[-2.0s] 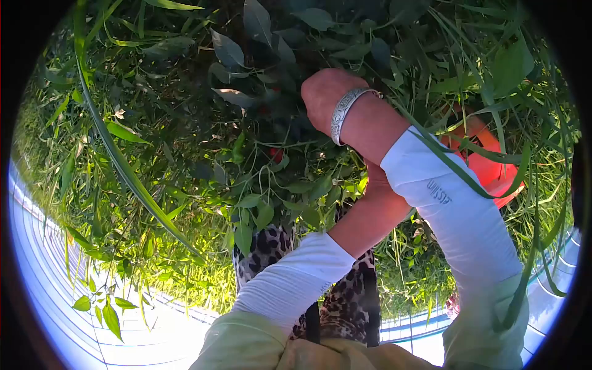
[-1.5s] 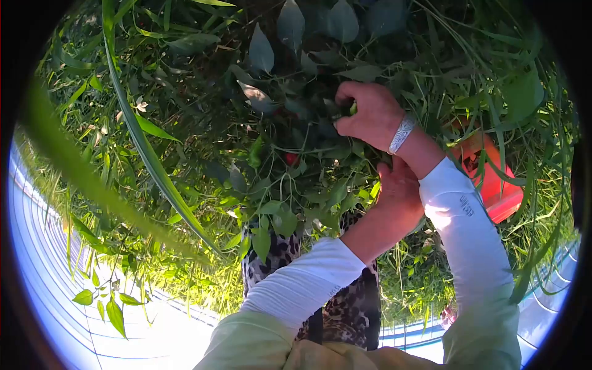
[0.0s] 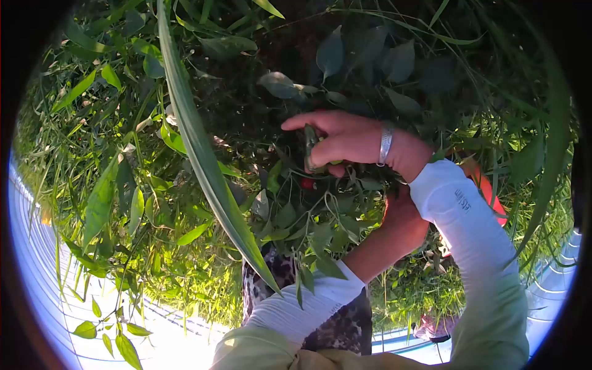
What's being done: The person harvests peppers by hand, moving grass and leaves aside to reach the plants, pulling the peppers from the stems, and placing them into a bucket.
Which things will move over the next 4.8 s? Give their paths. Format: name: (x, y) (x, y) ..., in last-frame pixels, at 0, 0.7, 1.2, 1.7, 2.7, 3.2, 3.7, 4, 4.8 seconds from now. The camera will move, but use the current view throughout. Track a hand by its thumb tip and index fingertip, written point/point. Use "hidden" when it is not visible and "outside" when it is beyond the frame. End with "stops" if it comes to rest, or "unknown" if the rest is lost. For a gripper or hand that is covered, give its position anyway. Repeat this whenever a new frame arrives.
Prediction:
handful of green peppers: (312, 148) (342, 136) hidden hidden (466, 227) (472, 219) (464, 211) (469, 241) hidden
left hand: (419, 218)/(432, 193) (422, 219)/(433, 201) (421, 219)/(429, 202) (434, 193)/(426, 158) (418, 195)/(422, 184) (448, 217)/(443, 187) (425, 208)/(422, 198) (418, 198)/(416, 190) (411, 201)/(409, 185)
right hand: (312, 158)/(295, 139) (354, 159)/(331, 157) (439, 189)/(419, 167) (438, 185)/(428, 160) (448, 242)/(451, 222) (487, 208)/(480, 201) (484, 199)/(474, 190) (489, 228)/(485, 220) (466, 257)/(459, 248)

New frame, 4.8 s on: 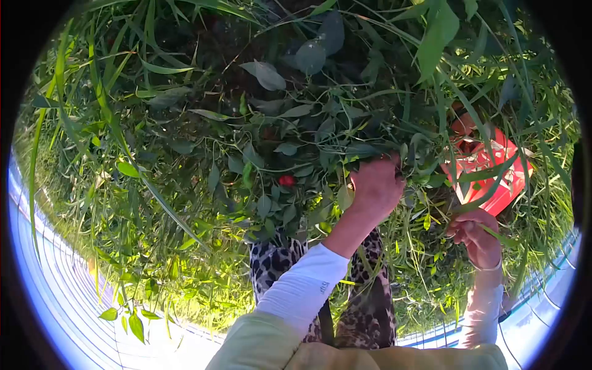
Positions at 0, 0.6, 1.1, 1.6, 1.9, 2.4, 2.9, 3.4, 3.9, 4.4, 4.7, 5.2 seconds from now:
long green pepper: hidden (209, 148) (217, 301) (198, 358) (376, 253) hidden hidden hidden hidden hidden hidden hidden
few green peppers: hidden hidden hidden hidden hidden hidden hidden (401, 256) (391, 228) (378, 197) (369, 176) (399, 245)
left hand: (397, 178)/(392, 163) (398, 182)/(395, 164) (400, 170)/(392, 154) (401, 167)/(395, 153) (384, 170)/(382, 159) (158, 154)/(162, 146) (448, 157)/(448, 138) (234, 125)/(251, 108) (237, 161)/(253, 137) (272, 155)/(274, 143) (307, 155)/(303, 148) (339, 161)/(336, 159)
right hand: (471, 224)/(461, 216) (219, 169)/(211, 140) (240, 286)/(217, 273) (251, 356)/(220, 335) (403, 288)/(389, 227) (467, 144)/(465, 127) (318, 206)/(321, 177) (399, 269)/(396, 258) (402, 123)/(393, 116) (320, 139)/(315, 139) (367, 159)/(358, 160) (348, 209)/(341, 194)

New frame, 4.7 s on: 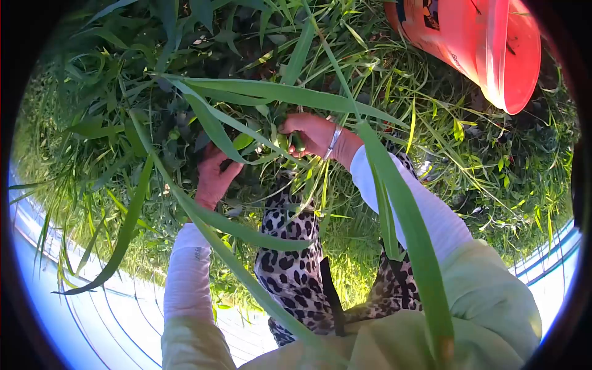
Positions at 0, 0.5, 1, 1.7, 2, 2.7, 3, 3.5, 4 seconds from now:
few green peppers: (298, 142) (347, 199) (406, 277) (464, 356) outside hidden outside hidden hidden
leafy pepper branch with a red pepper: hidden hidden (360, 262) outside outside hidden hidden outside outside
left hand: (240, 162)/(237, 158) (264, 149)/(264, 147) (228, 198)/(223, 181) outside outside unknown
right hand: (279, 132)/(278, 137) (289, 183)/(286, 171) (417, 269)/(395, 230) (460, 360)/(468, 336) outside unknown

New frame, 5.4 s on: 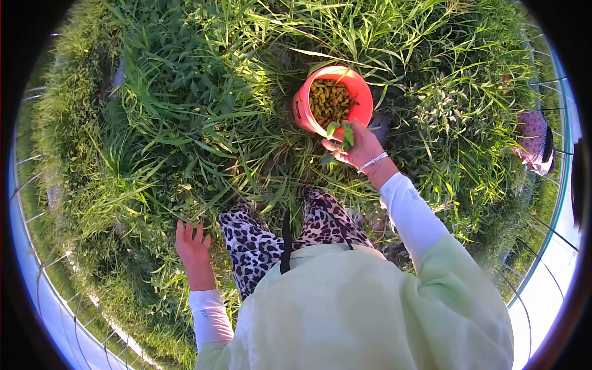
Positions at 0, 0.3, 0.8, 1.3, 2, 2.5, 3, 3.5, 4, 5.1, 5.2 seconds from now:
left hand: (179, 224)/(183, 220) (181, 227)/(184, 224) (238, 180)/(232, 170) (265, 65)/(265, 48) (182, 129)/(175, 127) (185, 129)/(175, 127) (195, 128)/(180, 130) (201, 132)/(183, 130) (199, 134)/(182, 130) (199, 130)/(182, 128) (199, 129)/(182, 128)
right hand: (351, 123)/(339, 125) (373, 141)/(369, 140) (375, 175)/(370, 172) (328, 175)/(324, 174) (250, 65)/(252, 56) (258, 137)/(255, 131) (222, 102)/(226, 95) (199, 151)/(201, 134) (237, 119)/(233, 114) (234, 148)/(232, 146) (233, 148)/(230, 146)

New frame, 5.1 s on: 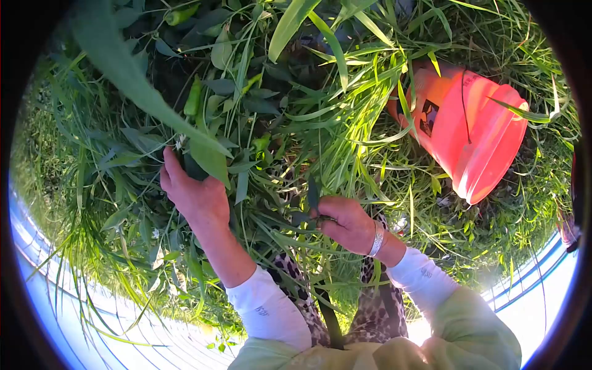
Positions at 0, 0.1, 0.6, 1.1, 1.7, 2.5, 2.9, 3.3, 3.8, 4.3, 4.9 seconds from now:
small green pepper: hidden hidden hidden hidden hidden hidden hidden hidden hidden (286, 118) (322, 189)
left hand: (218, 158)/(166, 149) (219, 156)/(166, 149) (228, 166)/(169, 149) (244, 181)/(209, 152) (232, 175)/(221, 158) (284, 157)/(249, 123) (283, 154)/(248, 122) (284, 152)/(248, 123) (288, 154)/(251, 125) (287, 152)/(247, 121) (275, 151)/(221, 126)
right hand: (324, 223)/(316, 214) (323, 226)/(315, 219) (345, 203)/(330, 190) (250, 99)/(233, 83) outside (309, 36)/(313, 31) outside outside (319, 40)/(316, 32) (268, 136)/(270, 112) (308, 209)/(318, 206)

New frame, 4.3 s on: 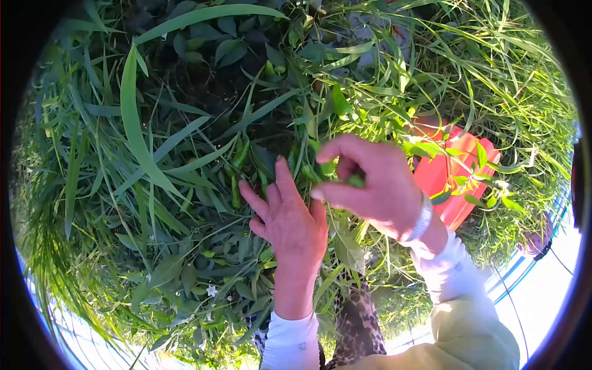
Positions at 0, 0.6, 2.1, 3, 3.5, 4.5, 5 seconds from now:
small green pepper: (355, 180) (382, 245) (494, 201) hidden hidden hidden hidden
leafy pepper plant: outside outside outside outside (257, 2) (223, 55) (234, 79)
left hand: (315, 201)/(278, 165) (307, 200)/(252, 166) (288, 194)/(260, 171) (247, 164)/(225, 148) (245, 158)/(227, 148) (221, 164)/(220, 144) (235, 146)/(233, 146)
right hand: (334, 195)/(337, 170) (377, 263)/(371, 258) (489, 203)/(491, 193) outside (309, 66)/(306, 38) (263, 57)/(266, 35) (238, 197)/(235, 153)

